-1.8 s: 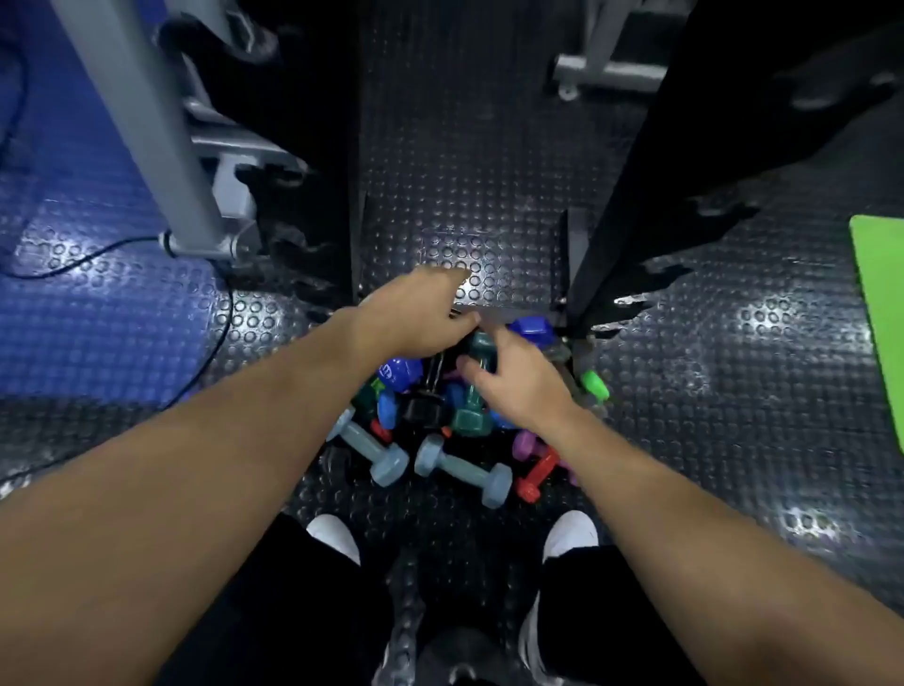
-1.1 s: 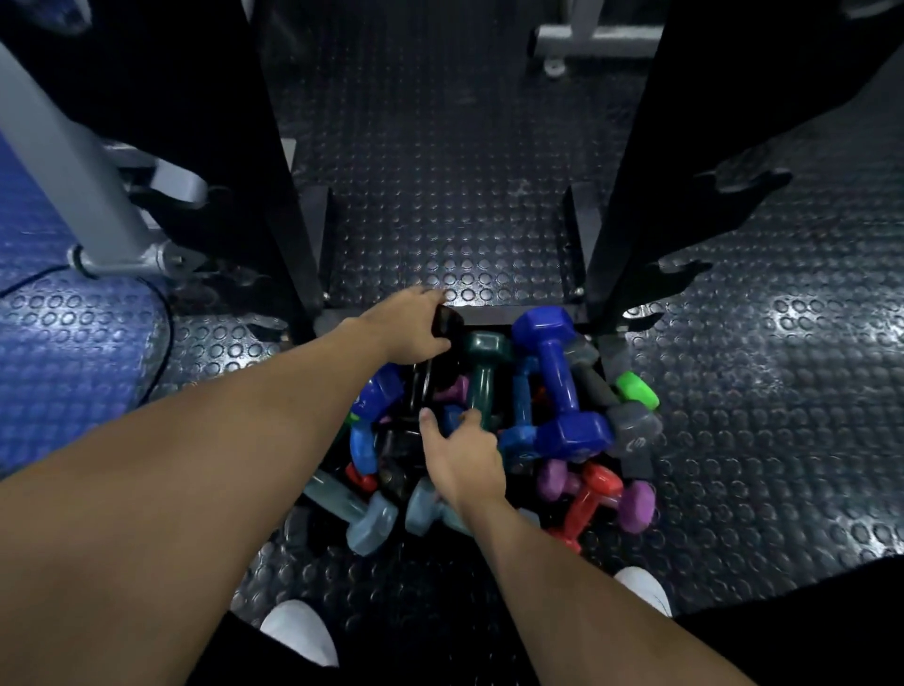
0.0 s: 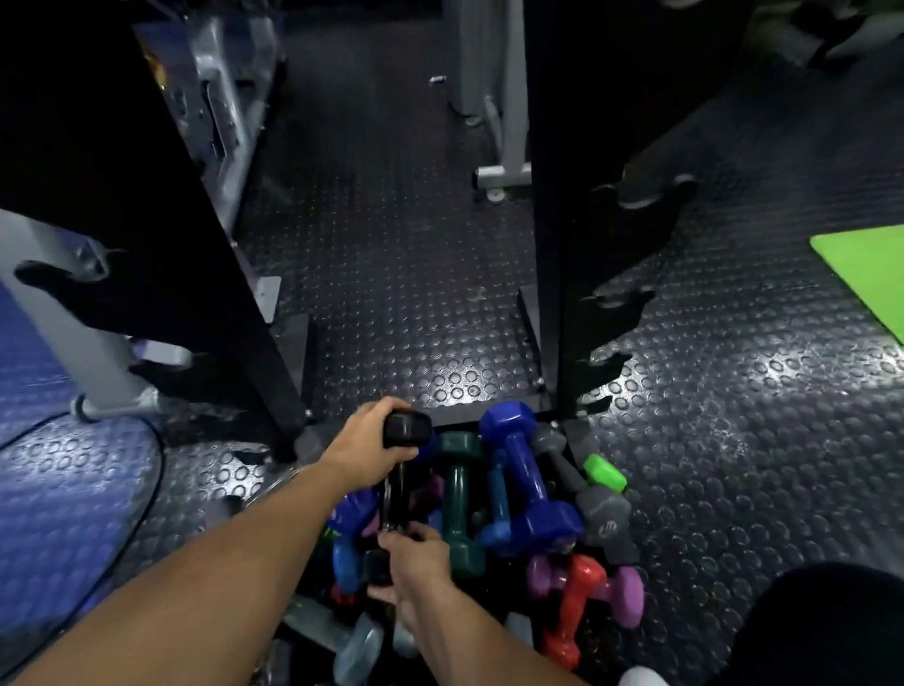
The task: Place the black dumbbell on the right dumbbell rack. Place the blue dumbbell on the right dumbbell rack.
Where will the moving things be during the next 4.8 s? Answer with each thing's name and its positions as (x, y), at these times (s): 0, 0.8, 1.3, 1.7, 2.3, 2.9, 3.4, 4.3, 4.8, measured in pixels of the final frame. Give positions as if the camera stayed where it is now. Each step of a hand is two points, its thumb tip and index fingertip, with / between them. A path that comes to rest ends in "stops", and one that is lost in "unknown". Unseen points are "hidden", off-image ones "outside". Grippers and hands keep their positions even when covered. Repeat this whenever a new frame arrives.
black dumbbell: (394, 498) (605, 460) (706, 427) (674, 396) (617, 364) (610, 391) (602, 404) (598, 415) (598, 415)
left hand: (414, 456)/(410, 411) (611, 403)/(580, 335) (689, 447)/(638, 421) (690, 423)/(648, 444) (662, 387)/(650, 417) (613, 384)/(619, 410) (603, 392)/(591, 425) (518, 417)/(502, 390) (537, 425)/(511, 404)
right hand: (377, 540)/(396, 528) (560, 509)/(591, 471) (737, 457)/(759, 421) (701, 389)/(690, 344) (603, 332)/(583, 302) (589, 315)/(580, 312) (605, 319)/(599, 309) (548, 478)/(554, 495) (589, 525)/(545, 537)

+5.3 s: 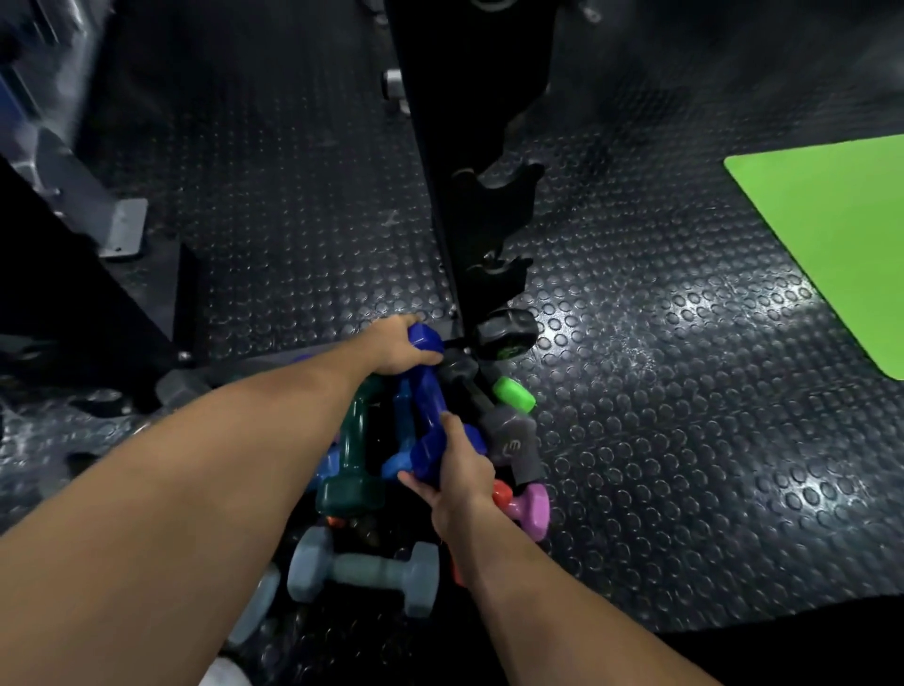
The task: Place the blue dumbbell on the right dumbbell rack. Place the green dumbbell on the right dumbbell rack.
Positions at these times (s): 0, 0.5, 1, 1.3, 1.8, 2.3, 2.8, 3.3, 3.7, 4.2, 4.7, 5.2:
royal blue dumbbell: (431, 396) (442, 390) (550, 300) (563, 264) (544, 240) (513, 230) (497, 254) (497, 256) (499, 267) (501, 281) stops
left hand: (445, 361)/(418, 324) (447, 339)/(414, 306) (517, 289)/(467, 269) (548, 293)/(519, 302) (559, 270)/(540, 289) (542, 228)/(538, 265) (527, 262)/(512, 295) (522, 260)/(501, 293) (483, 290)/(455, 293) (387, 339)/(368, 311) (366, 370)/(356, 331) (380, 401)/(371, 368)
right hand: (433, 411)/(436, 442) (458, 412)/(457, 435) (619, 274)/(620, 305) (609, 201)/(617, 215) (547, 180)/(563, 183) (504, 101)/(491, 145) (502, 123)/(504, 159) (504, 116)/(494, 157) (518, 176)/(516, 194) (525, 324)/(524, 336) (376, 459)/(376, 470) (356, 460)/(350, 483)

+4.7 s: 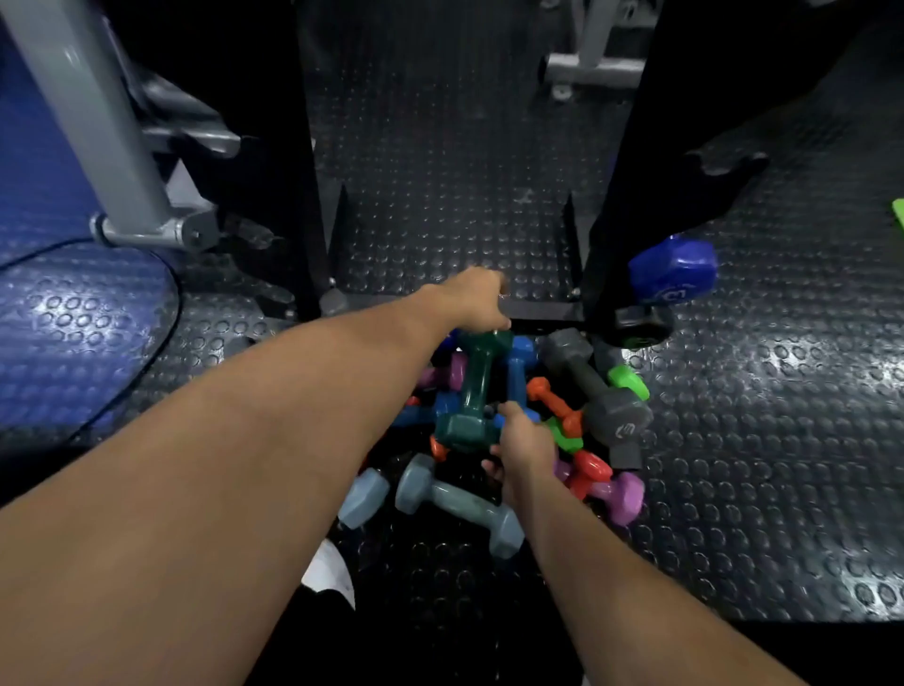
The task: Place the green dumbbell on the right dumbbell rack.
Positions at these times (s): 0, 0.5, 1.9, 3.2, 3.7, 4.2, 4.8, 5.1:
dark green dumbbell: (476, 385) (473, 386) (556, 347) (878, 100) (759, 111) (734, 156) (731, 163) (747, 161)
left hand: (508, 324)/(500, 288) (506, 358)/(498, 327) (570, 297)/(552, 250) outside/(751, 163) (865, 83)/(705, 180) (813, 106)/(678, 190) (853, 90)/(678, 179) (783, 120)/(686, 173)
right hand: (502, 405)/(495, 416) (479, 403)/(461, 424) (547, 381)/(547, 400) outside (790, 3)/outside outside outside/(773, 14) (834, 63)/(807, 102)

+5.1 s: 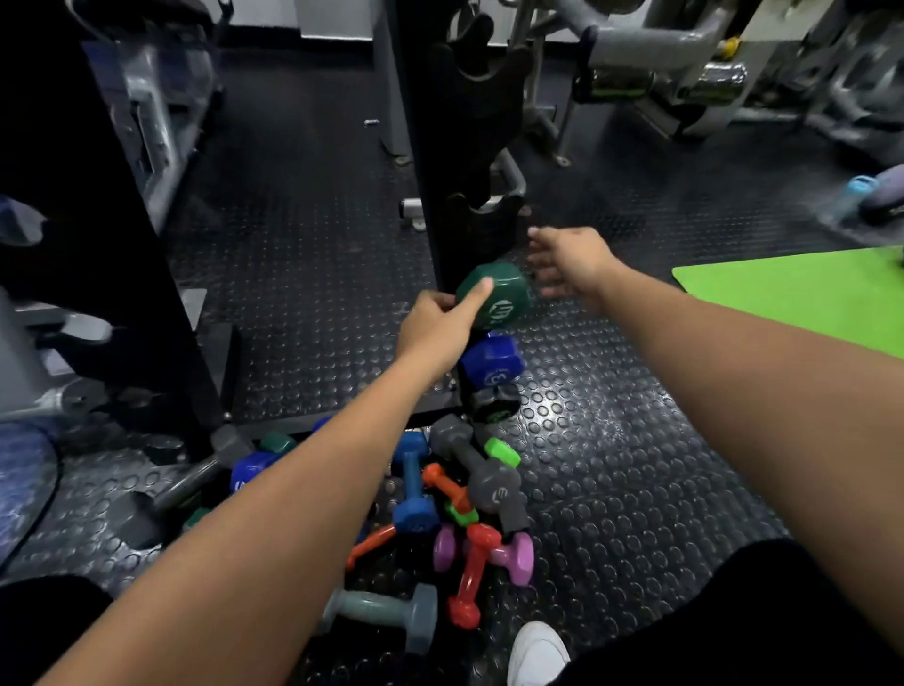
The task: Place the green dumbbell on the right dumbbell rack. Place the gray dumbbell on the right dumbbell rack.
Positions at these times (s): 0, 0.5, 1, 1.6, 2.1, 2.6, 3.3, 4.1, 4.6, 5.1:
dark gray dumbbell: (472, 460) (472, 460) (478, 459) (479, 455) (487, 449) (485, 437) (570, 340) (532, 146) (494, 190) (497, 200)
left hand: (490, 274)/(462, 303) (444, 349)/(441, 363) (463, 419)/(454, 422) (475, 433)/(467, 427) (479, 425)/(470, 416) (472, 408)/(452, 398) (514, 311)/(480, 303) (564, 139)/(520, 216) (507, 142)/(500, 208) (497, 145)/(483, 222)
right hand: (529, 229)/(528, 248) (544, 392)/(538, 395) (529, 480)/(522, 481) (472, 456)/(507, 477) (480, 449)/(512, 470) (492, 457)/(524, 459) (617, 352)/(621, 343) (513, 73)/(516, 95) (481, 57)/(459, 85) (488, 54)/(474, 90)

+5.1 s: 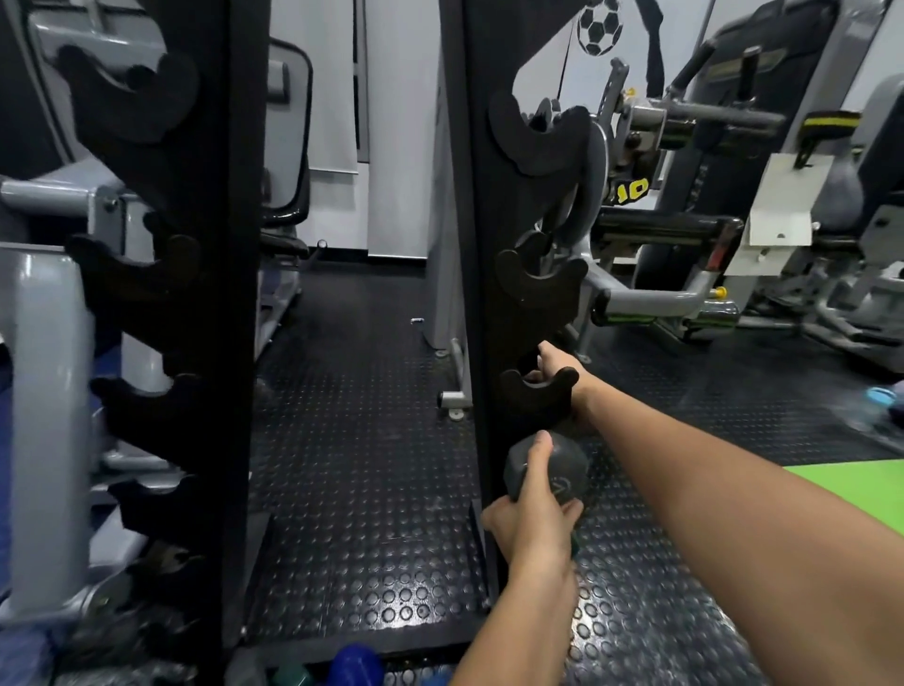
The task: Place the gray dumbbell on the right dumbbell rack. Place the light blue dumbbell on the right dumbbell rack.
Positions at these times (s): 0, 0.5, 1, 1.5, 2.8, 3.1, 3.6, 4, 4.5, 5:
left hand: (552, 432)/(535, 477) (558, 434)/(538, 478) (555, 438)/(526, 472) (504, 423)/(480, 453) outside outside outside outside outside outside
right hand: (534, 336)/(524, 361) (538, 362)/(518, 376) (548, 380)/(532, 394) (565, 398)/(551, 428) outside outside outside outside outside outside

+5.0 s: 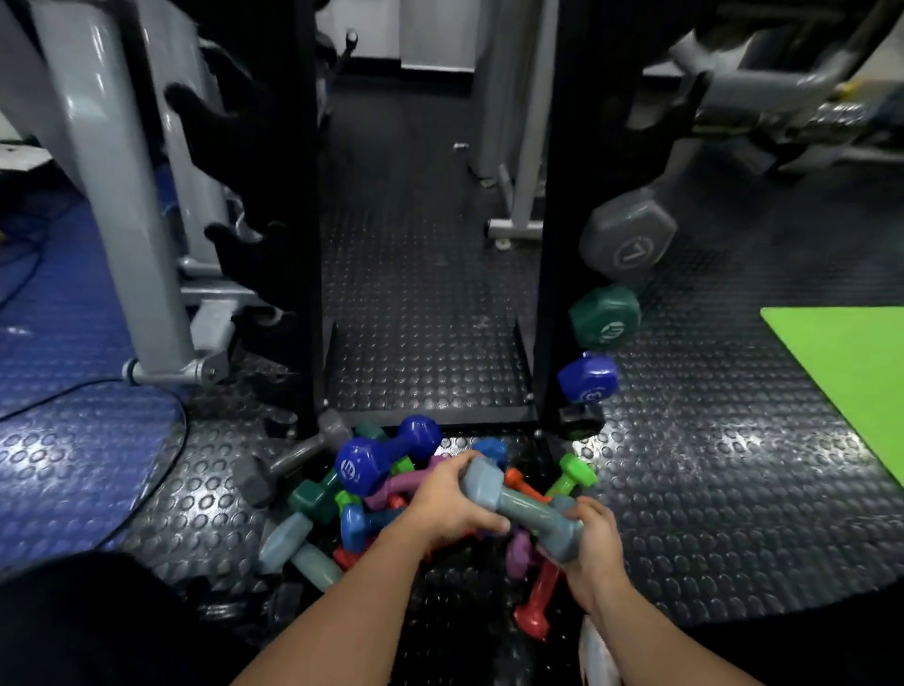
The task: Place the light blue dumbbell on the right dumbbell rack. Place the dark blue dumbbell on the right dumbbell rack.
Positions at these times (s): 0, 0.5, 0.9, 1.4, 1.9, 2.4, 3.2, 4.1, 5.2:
pale gray-blue dumbbell: (523, 509) (673, 363) (830, 113) (677, 57) (651, 95) (649, 112) (644, 107) (641, 134) (641, 134)
left hand: (509, 533)/(487, 468) (694, 407)/(629, 332) outside/(766, 104) (790, 68)/(614, 74) (766, 87)/(607, 83) (689, 165)/(622, 90) (651, 189)/(586, 163) (648, 246)/(601, 179) (475, 396)/(456, 380)
right hand: (566, 517)/(576, 503) (723, 352)/(724, 342) (853, 70)/(850, 46) outside outside/(610, 14) outside/(613, 19) (683, 23)/(666, 72) (733, 80)/(721, 111) (586, 396)/(586, 401)

